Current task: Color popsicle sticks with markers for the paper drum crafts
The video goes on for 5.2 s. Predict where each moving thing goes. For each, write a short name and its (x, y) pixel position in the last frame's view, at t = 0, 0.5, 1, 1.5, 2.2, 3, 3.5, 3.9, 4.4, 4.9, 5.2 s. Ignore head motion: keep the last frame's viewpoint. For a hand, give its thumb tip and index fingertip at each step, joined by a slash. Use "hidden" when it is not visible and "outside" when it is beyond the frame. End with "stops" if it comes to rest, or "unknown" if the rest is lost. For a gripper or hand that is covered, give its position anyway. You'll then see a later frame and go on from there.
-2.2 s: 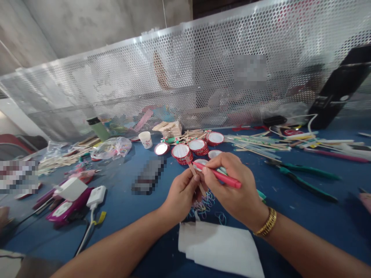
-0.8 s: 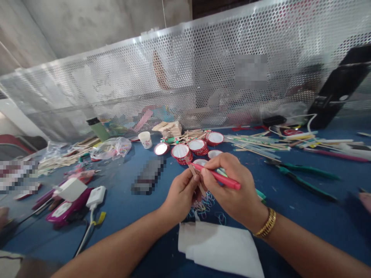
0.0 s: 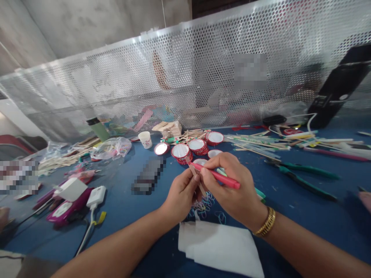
right hand: (205, 168)/(208, 173) (206, 167)/(209, 173) (206, 168)/(209, 174) (208, 164)/(207, 165) (211, 165)/(213, 172) stops

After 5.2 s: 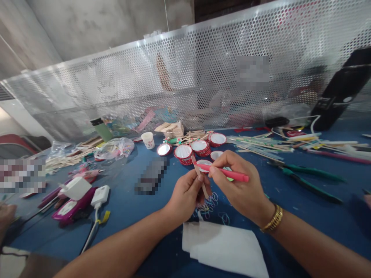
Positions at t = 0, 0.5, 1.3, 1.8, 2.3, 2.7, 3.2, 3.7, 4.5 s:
red marker: (222, 171) (222, 173) (223, 170) (222, 173) (223, 173) (226, 168) (228, 163) (226, 165) (223, 173)
right hand: (214, 166)/(217, 174) (214, 167)/(216, 174) (215, 166)/(218, 173) (214, 167)/(217, 175) (213, 168)/(215, 176) (218, 162)/(219, 167) (217, 159)/(212, 160) (216, 161)/(212, 160) (213, 167)/(217, 174)

